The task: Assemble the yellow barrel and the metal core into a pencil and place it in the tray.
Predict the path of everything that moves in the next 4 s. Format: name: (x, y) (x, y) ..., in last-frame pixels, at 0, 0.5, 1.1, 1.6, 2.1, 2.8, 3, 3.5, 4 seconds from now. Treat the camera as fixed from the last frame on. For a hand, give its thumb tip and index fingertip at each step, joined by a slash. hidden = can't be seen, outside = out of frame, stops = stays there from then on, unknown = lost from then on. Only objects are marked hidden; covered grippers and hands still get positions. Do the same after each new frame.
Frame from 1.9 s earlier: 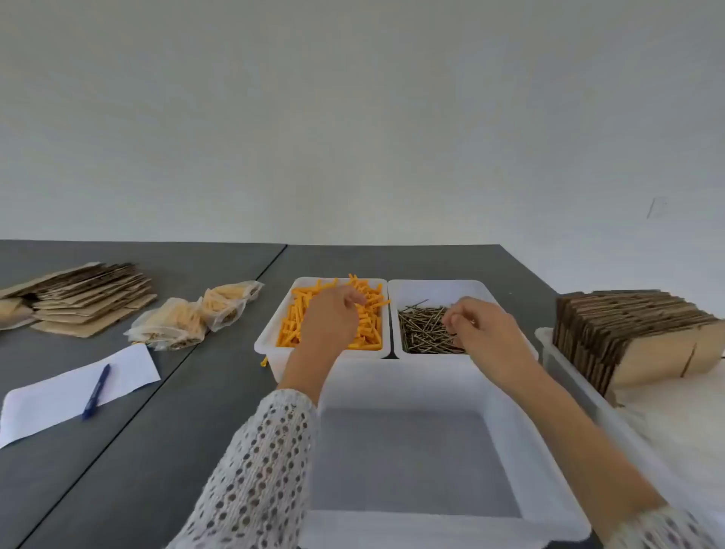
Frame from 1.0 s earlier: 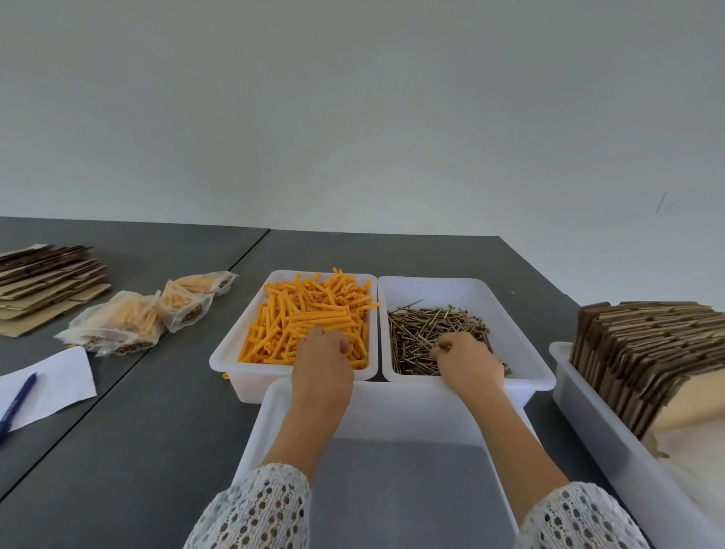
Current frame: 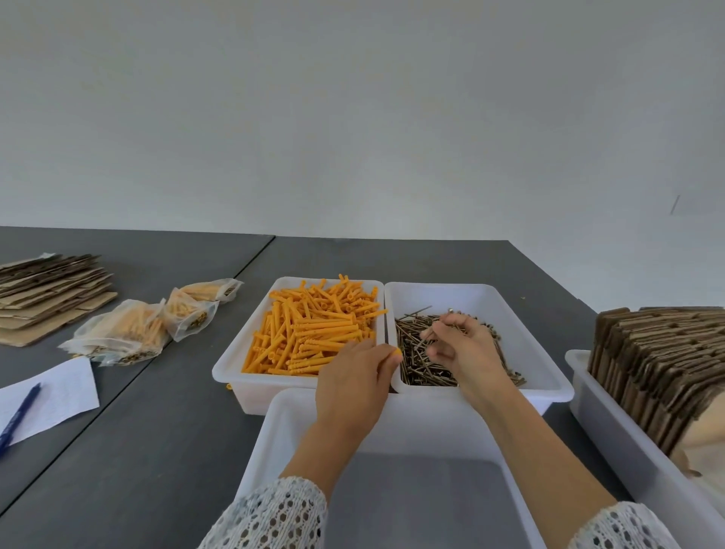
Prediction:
yellow plastic barrel: (395, 355) (400, 352) (399, 351) (434, 334) (437, 399) (441, 483) (434, 478) (416, 465) (399, 452)
metal core screw: (432, 331) (427, 339) (402, 341) (443, 405) (491, 478) (451, 483) (458, 484) (479, 477) hidden
left hand: (396, 347)/(394, 358) (399, 349)/(395, 359) (400, 348)/(391, 363) (433, 332)/(425, 355) (477, 462)/(457, 460) (435, 452)/(436, 447) (448, 459)/(445, 450) (464, 454)/(460, 454) (457, 454)/(468, 464)
right hand: (433, 324)/(436, 321) (434, 326)/(452, 313) (409, 329)/(396, 341) (472, 338)/(452, 338) (472, 338)/(456, 335) (470, 340)/(451, 338) stops

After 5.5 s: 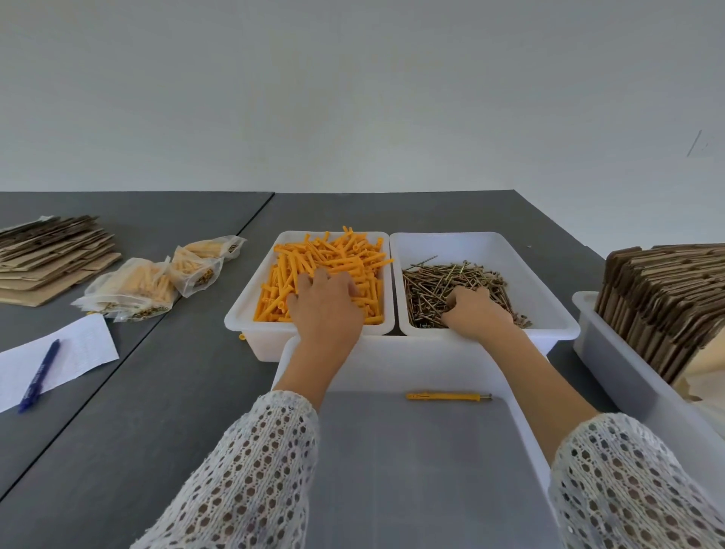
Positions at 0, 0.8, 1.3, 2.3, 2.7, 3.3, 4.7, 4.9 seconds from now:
yellow plastic barrel: hidden hidden hidden (407, 286) (416, 289) hidden (443, 403) (443, 403)
metal core screw: hidden (460, 274) (477, 262) (437, 280) (427, 285) hidden (487, 408) (487, 408)
left hand: (341, 301)/(353, 290) (356, 290)/(346, 291) (368, 272)/(369, 276) (397, 281)/(395, 287) (408, 283)/(406, 289) (469, 391)/(467, 382) (381, 277)/(382, 275) (390, 278)/(390, 276)
right hand: (447, 316)/(451, 305) (468, 270)/(459, 273) (460, 261)/(466, 260) (461, 262)/(446, 274) (423, 262)/(411, 288) (483, 267)/(472, 265) (455, 300)/(450, 307) (461, 277)/(454, 283)

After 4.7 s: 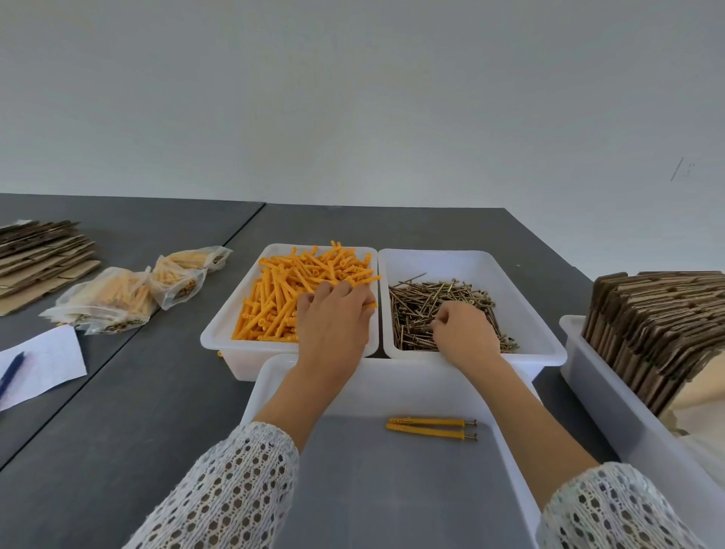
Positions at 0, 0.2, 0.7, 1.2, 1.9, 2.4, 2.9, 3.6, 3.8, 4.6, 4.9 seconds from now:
yellow plastic barrel: (427, 421) (427, 421) (427, 421) (427, 421) (427, 421) (427, 421) (427, 421) (436, 421) (452, 425) (453, 425) (447, 424)
metal core screw: (471, 423) (471, 423) (471, 423) (471, 423) (471, 423) (471, 423) (471, 423) (475, 423) (488, 425) stops
yellow plastic barrel: (426, 430) (426, 430) (426, 430) (426, 430) (426, 430) (426, 430) (426, 430) (436, 429) (453, 436) (454, 433) (447, 432)
metal core screw: (471, 437) (471, 437) (471, 437) (471, 437) (471, 437) (471, 437) (471, 437) (472, 430) (488, 434) stops
yellow plastic barrel: (372, 306) (379, 304) (391, 301) (401, 310) (436, 301) (479, 451) (456, 454) (439, 440) (456, 444) (457, 441) (452, 436)
metal core screw: hidden (458, 301) (438, 267) (427, 277) (439, 303) (486, 455) (486, 462) (473, 439) (492, 444) stops
left hand: (366, 296)/(368, 294) (375, 297)/(375, 295) (388, 301)/(384, 300) (399, 309)/(394, 313) (433, 302)/(428, 308) (476, 431)/(468, 419) (423, 431)/(422, 421) (398, 436)/(384, 420) (420, 436)/(401, 425) (426, 432)/(401, 418) (461, 360)/(432, 376)
right hand: (441, 320)/(436, 327) (448, 297)/(441, 303) (434, 280)/(445, 280) (414, 287)/(413, 282) (477, 262)/(452, 268) (479, 284)/(472, 283) (474, 285)/(464, 284) (469, 287)/(459, 285) (467, 286)/(457, 286) (464, 291)/(453, 292) (425, 324)/(422, 315)

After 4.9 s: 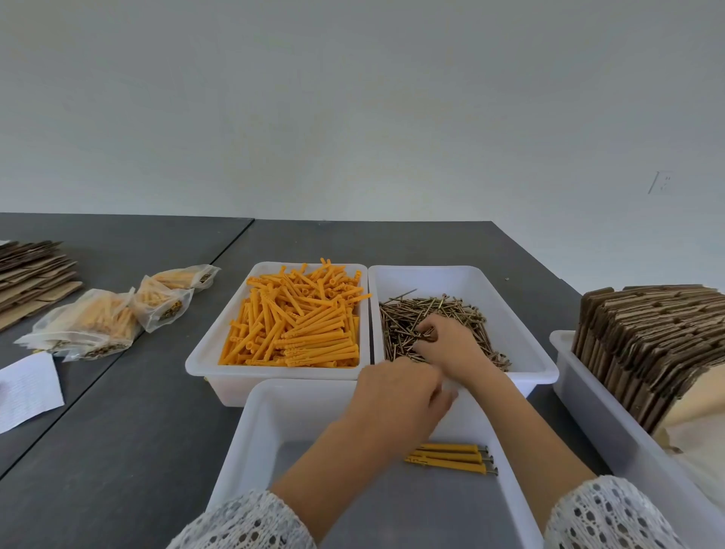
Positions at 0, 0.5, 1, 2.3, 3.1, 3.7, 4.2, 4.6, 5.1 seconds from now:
yellow plastic barrel: hidden hidden (365, 316) (478, 440) (478, 473) (445, 480) stops
metal core screw: hidden hidden (432, 304) (499, 438) (496, 464) (494, 482) stops
yellow plastic barrel: hidden hidden (363, 342) (363, 342) (363, 342) (374, 341) (379, 325) stops
metal core screw: hidden hidden hidden hidden hidden hidden (435, 309) (426, 310) (412, 310)
left hand: (454, 382)/(425, 399) (336, 342)/(330, 338) (353, 314)/(354, 313) (469, 435)/(466, 428) (486, 469)/(470, 448) (362, 337)/(356, 326) (363, 320)/(360, 318) (366, 319)/(365, 317) (369, 320)/(368, 319)
right hand: (417, 343)/(414, 333) (422, 356)/(426, 363) (439, 299)/(440, 296) (492, 315)/(477, 305) (475, 311)/(460, 306) (428, 349)/(422, 342) (437, 323)/(430, 326) (459, 294)/(444, 298) (433, 286)/(416, 292)

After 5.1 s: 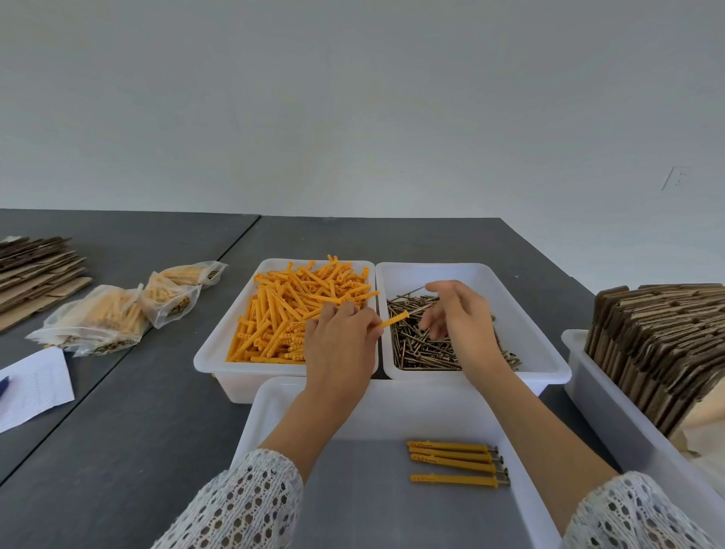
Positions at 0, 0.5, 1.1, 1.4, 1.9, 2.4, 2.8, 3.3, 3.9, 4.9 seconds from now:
yellow plastic barrel: (392, 320) (489, 422) (461, 507) stops
metal core screw: (421, 308) (517, 407) (515, 514) stops
yellow plastic barrel: hidden hidden hidden hidden hidden (374, 322) (382, 322) (394, 331) (397, 332) (441, 340)
metal core screw: hidden hidden hidden hidden hidden (455, 305) (444, 283) (404, 293) (413, 297) (446, 336)
left hand: (377, 318)/(376, 316) (470, 431)/(468, 431) (486, 470)/(467, 459) (451, 360)/(442, 379) (351, 341)/(353, 342) (370, 314)/(368, 311) (381, 320)/(380, 322) (395, 330)/(393, 330) (398, 333)/(399, 328) (440, 341)/(438, 345)
right hand: (443, 283)/(425, 289) (496, 312)/(477, 302) (484, 314)/(466, 303) (455, 312)/(442, 316) (445, 347)/(438, 346) (446, 305)/(444, 326) (446, 300)/(446, 294) (407, 300)/(393, 288) (408, 301)/(399, 296) (485, 315)/(472, 301)

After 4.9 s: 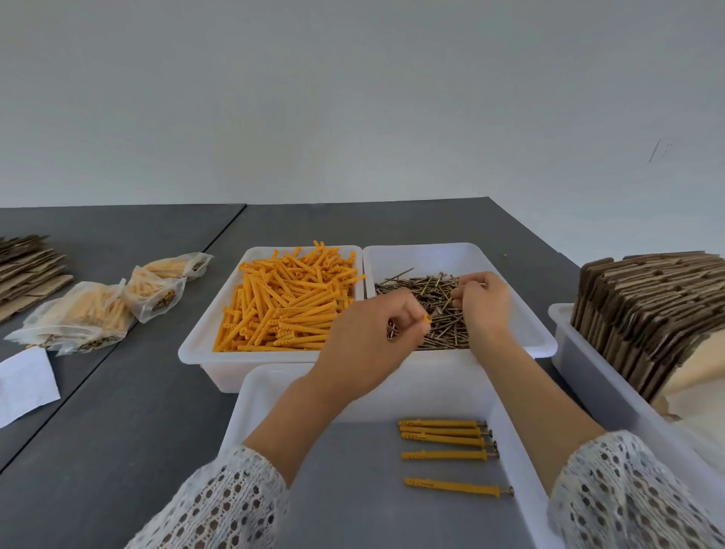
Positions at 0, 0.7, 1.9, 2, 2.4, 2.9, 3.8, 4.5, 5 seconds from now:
yellow plastic barrel: (426, 319) (500, 505) (445, 465) stops
metal core screw: (432, 316) (511, 505) (495, 467) stops
yellow plastic barrel: hidden hidden hidden hidden hidden (359, 313) (473, 425) (459, 470) (459, 470)
metal core screw: hidden hidden hidden (402, 322) (386, 312) (383, 307) (490, 430) (501, 476) (501, 476)
left hand: (425, 320)/(423, 325) (495, 490)/(484, 482) (363, 302)/(369, 312) (338, 305)/(343, 313) (337, 328)/(346, 328) (357, 306)/(362, 304) (475, 415)/(473, 410) (496, 426)/(473, 418) (350, 305)/(346, 299)
right hand: (472, 293)/(459, 280) (474, 295)/(454, 286) (402, 331)/(398, 335) (408, 313)/(403, 321) (405, 299)/(393, 308) (403, 296)/(391, 299) (483, 284)/(467, 283) (460, 285)/(447, 287) (414, 322)/(421, 319)

